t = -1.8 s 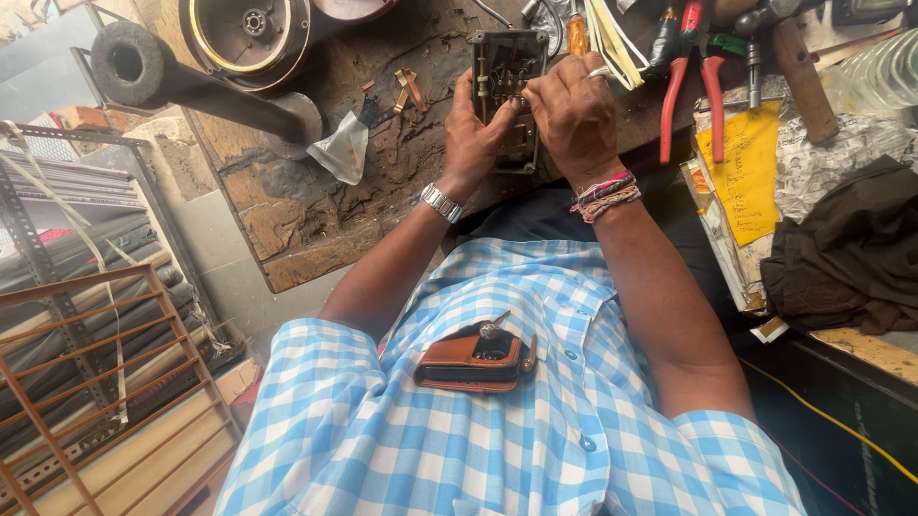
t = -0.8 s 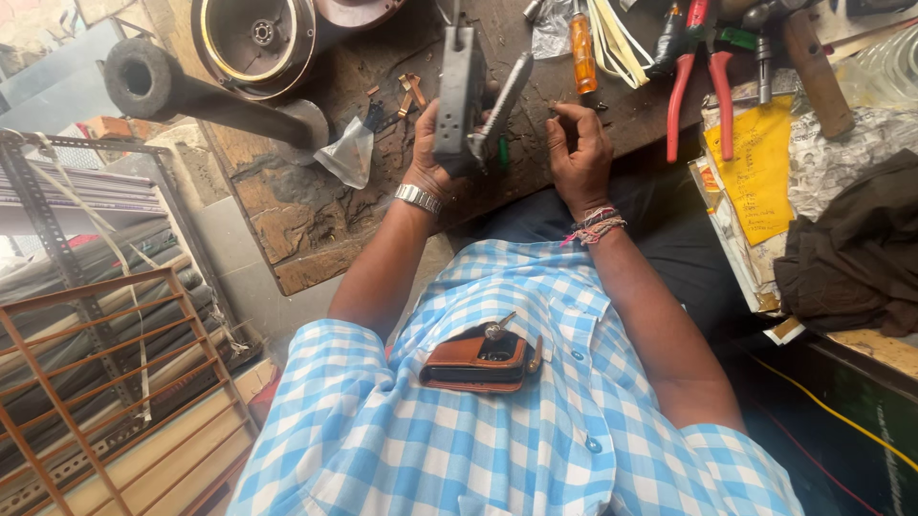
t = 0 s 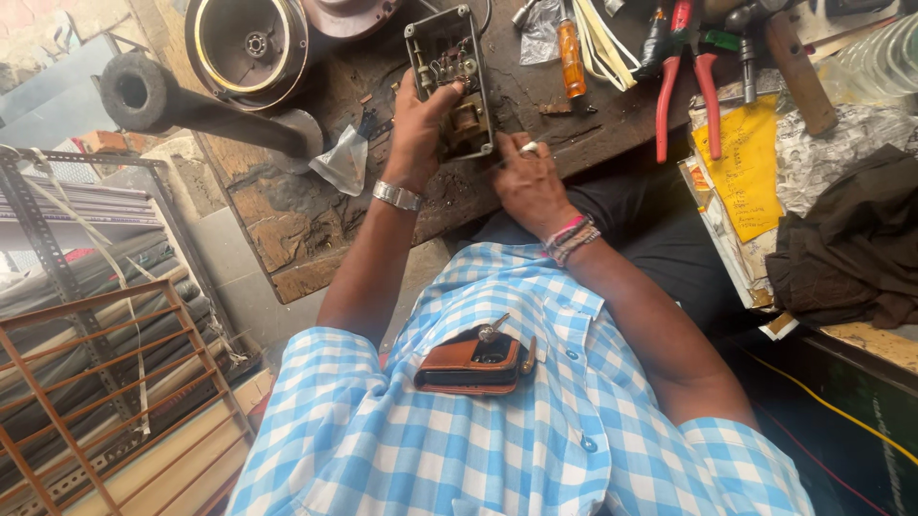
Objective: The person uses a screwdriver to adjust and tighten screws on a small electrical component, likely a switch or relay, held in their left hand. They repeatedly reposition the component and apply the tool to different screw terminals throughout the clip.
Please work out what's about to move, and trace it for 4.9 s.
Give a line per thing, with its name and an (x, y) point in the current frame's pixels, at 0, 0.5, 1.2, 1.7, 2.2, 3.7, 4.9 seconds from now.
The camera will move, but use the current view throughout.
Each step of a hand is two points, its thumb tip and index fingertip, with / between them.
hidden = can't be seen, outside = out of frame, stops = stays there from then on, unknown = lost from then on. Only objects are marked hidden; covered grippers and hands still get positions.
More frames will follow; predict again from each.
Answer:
black open electrical switch box: (450, 83) (461, 87) (477, 89) (496, 92) (490, 99) (482, 81) (495, 97)
green-handled screwdriver: hidden hidden hidden (542, 181) (580, 119) hidden (500, 80)
left hand: (458, 86)/(443, 66) (468, 86)/(450, 67) (485, 86)/(435, 31) (451, 66)/(455, 37) (506, 86)/(490, 68) (503, 84)/(489, 64) (498, 87)/(492, 77)
right hand: (499, 172)/(489, 170) (504, 171)/(492, 169) (498, 164)/(522, 164) (545, 191)/(560, 186) (601, 110)/(613, 96) (486, 93)/(464, 54) (500, 81)/(493, 52)

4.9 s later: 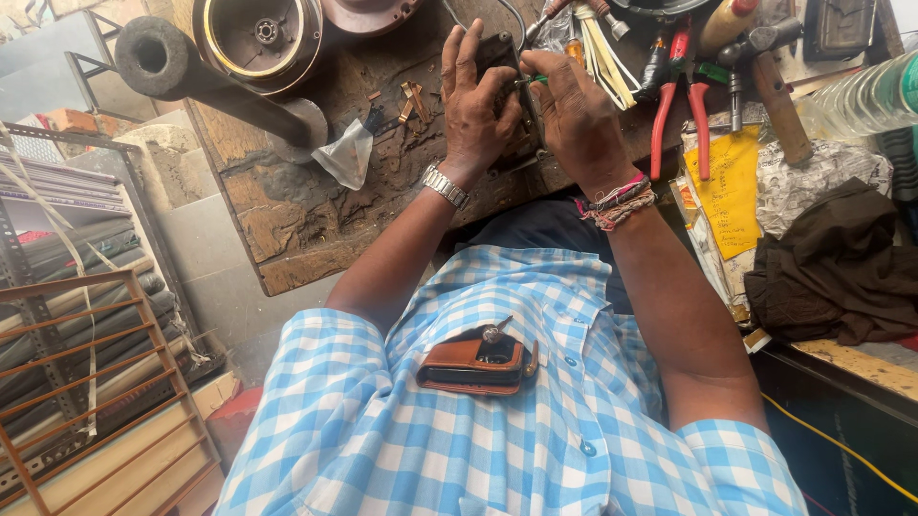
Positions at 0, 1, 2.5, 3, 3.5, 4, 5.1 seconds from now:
green-handled screwdriver: (535, 79) hidden hidden hidden hidden hidden (572, 77)
left hand: (516, 91)/(512, 80) (515, 91)/(512, 76) (518, 90)/(506, 83) (518, 91)/(510, 75) (519, 89)/(509, 55) (519, 97)/(510, 70) (513, 96)/(508, 82)
right hand: (530, 82)/(528, 52) (521, 89)/(508, 42) (519, 92)/(503, 54) (508, 97)/(508, 54) (512, 98)/(501, 57) (511, 96)/(503, 51) (561, 66)/(572, 28)

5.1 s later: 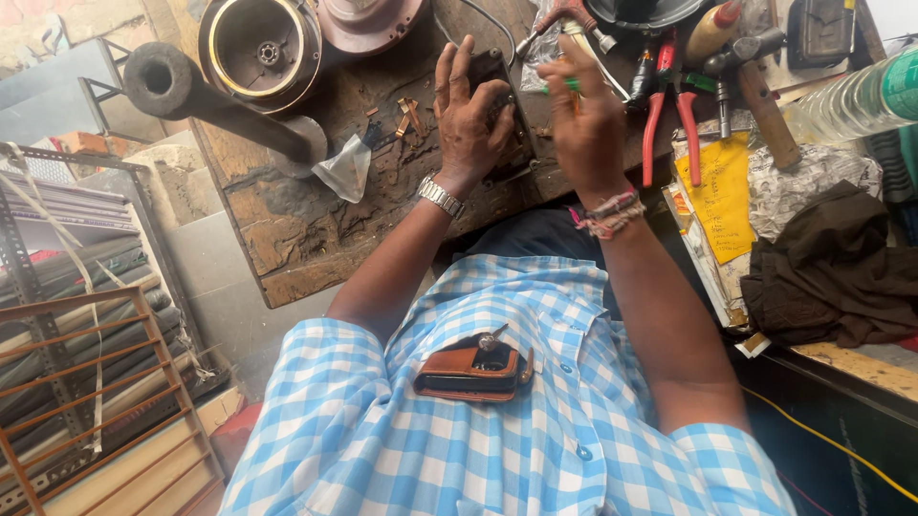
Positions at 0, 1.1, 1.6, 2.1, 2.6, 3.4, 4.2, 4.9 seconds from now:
green-handled screwdriver: (562, 86) (577, 141) (585, 141) (521, 114) hidden hidden hidden hidden
left hand: (508, 107)/(503, 94) (500, 106)/(500, 93) (505, 103)/(496, 91) (513, 112)/(501, 90) (512, 115)/(501, 86) (522, 128)/(504, 86) stops
right hand: (551, 76)/(561, 40) (580, 125)/(588, 104) (585, 122)/(595, 98) (512, 108)/(514, 94) (515, 101)/(523, 105) (520, 98)/(522, 101) (519, 103)/(522, 104) (518, 110)/(523, 111)

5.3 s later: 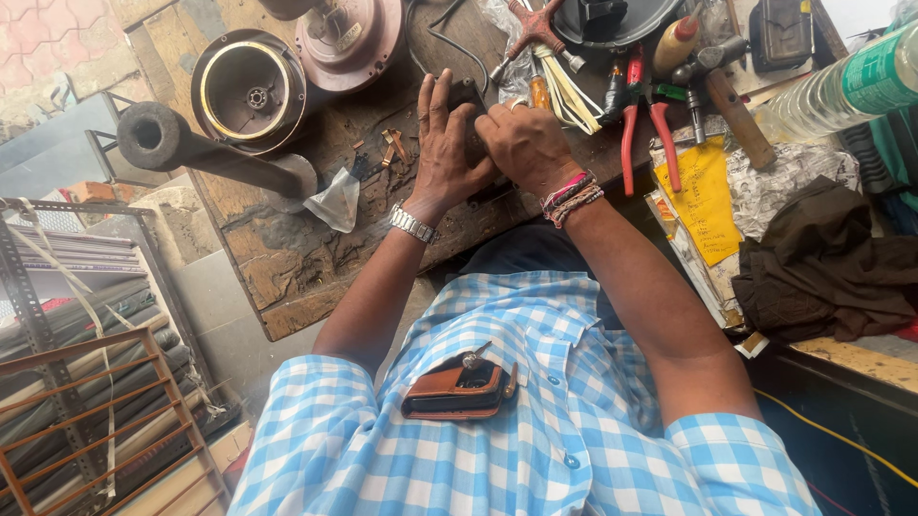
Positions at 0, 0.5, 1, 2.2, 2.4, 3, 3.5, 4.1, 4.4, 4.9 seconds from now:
green-handled screwdriver: hidden hidden (488, 136) (507, 127) (531, 153) (539, 154) (537, 153) (537, 153) (536, 154) (533, 145)
left hand: (494, 151)/(473, 106) (494, 149)/(472, 105) (493, 150)/(471, 105) (490, 137)/(478, 113) (487, 132)/(482, 118) (477, 123)/(471, 111) (480, 126)/(480, 115) (479, 127)/(474, 122) (465, 127)/(464, 134) (486, 145)/(472, 114)
right hand: (489, 128)/(492, 130) (487, 133)/(491, 128) (487, 137)/(486, 117) (489, 131)/(491, 109) (506, 139)/(512, 132) (507, 152)/(515, 143) (506, 152)/(515, 144) (506, 153)/(515, 145) (506, 154)/(516, 147) (502, 145)/(514, 128)

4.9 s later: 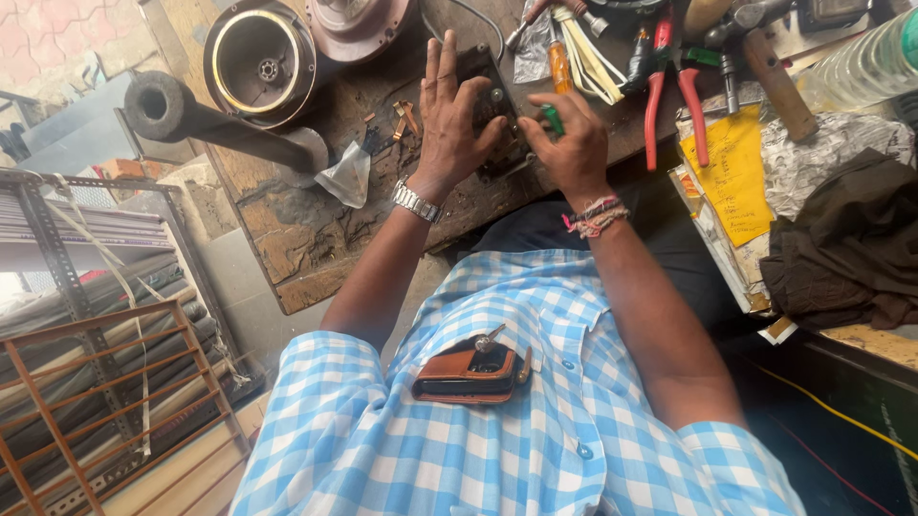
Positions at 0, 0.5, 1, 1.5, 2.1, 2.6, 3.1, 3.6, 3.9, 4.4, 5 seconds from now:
green-handled screwdriver: (552, 119) (500, 101) (489, 108) (483, 109) (479, 115) stops
right hand: (519, 119)/(532, 100) (500, 103)/(506, 89) (504, 94)/(504, 94) (500, 97)/(499, 96) (493, 99)/(489, 91) (495, 102)/(491, 93) (498, 98)/(494, 95) (497, 114)/(498, 104) (502, 105)/(498, 102) (500, 107)/(491, 98) (497, 108)/(490, 98)

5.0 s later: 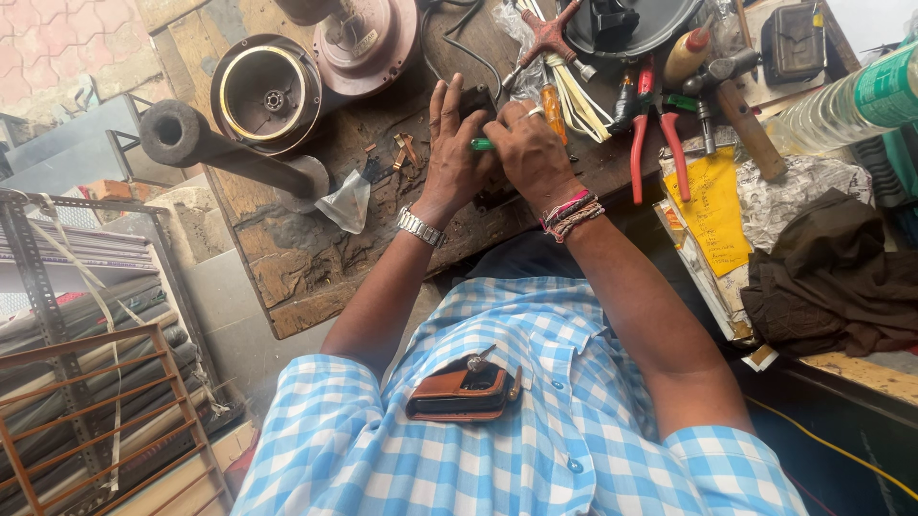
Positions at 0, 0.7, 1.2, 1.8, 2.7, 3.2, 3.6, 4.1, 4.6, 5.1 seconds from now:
green-handled screwdriver: (482, 145) (579, 121) (564, 143) (563, 147) (578, 172) (577, 173) (587, 160) (506, 125) (496, 123) (497, 133)
small brass contact piece: hidden (522, 119) (522, 137) (520, 137) (540, 164) (539, 165) (549, 141) hidden hidden hidden
left hand: (492, 146)/(487, 114) (513, 142)/(502, 98) (509, 145)/(513, 126) (505, 141)/(503, 131) (484, 136)/(480, 142) stops
right hand: (495, 137)/(489, 127) (534, 125)/(540, 115) (520, 149)/(523, 131) (521, 147)/(530, 127) (545, 173)/(552, 162) (543, 173)/(551, 162) (553, 149)/(560, 141) (500, 116)/(497, 111) (506, 110)/(504, 114) (505, 120)/(501, 119)

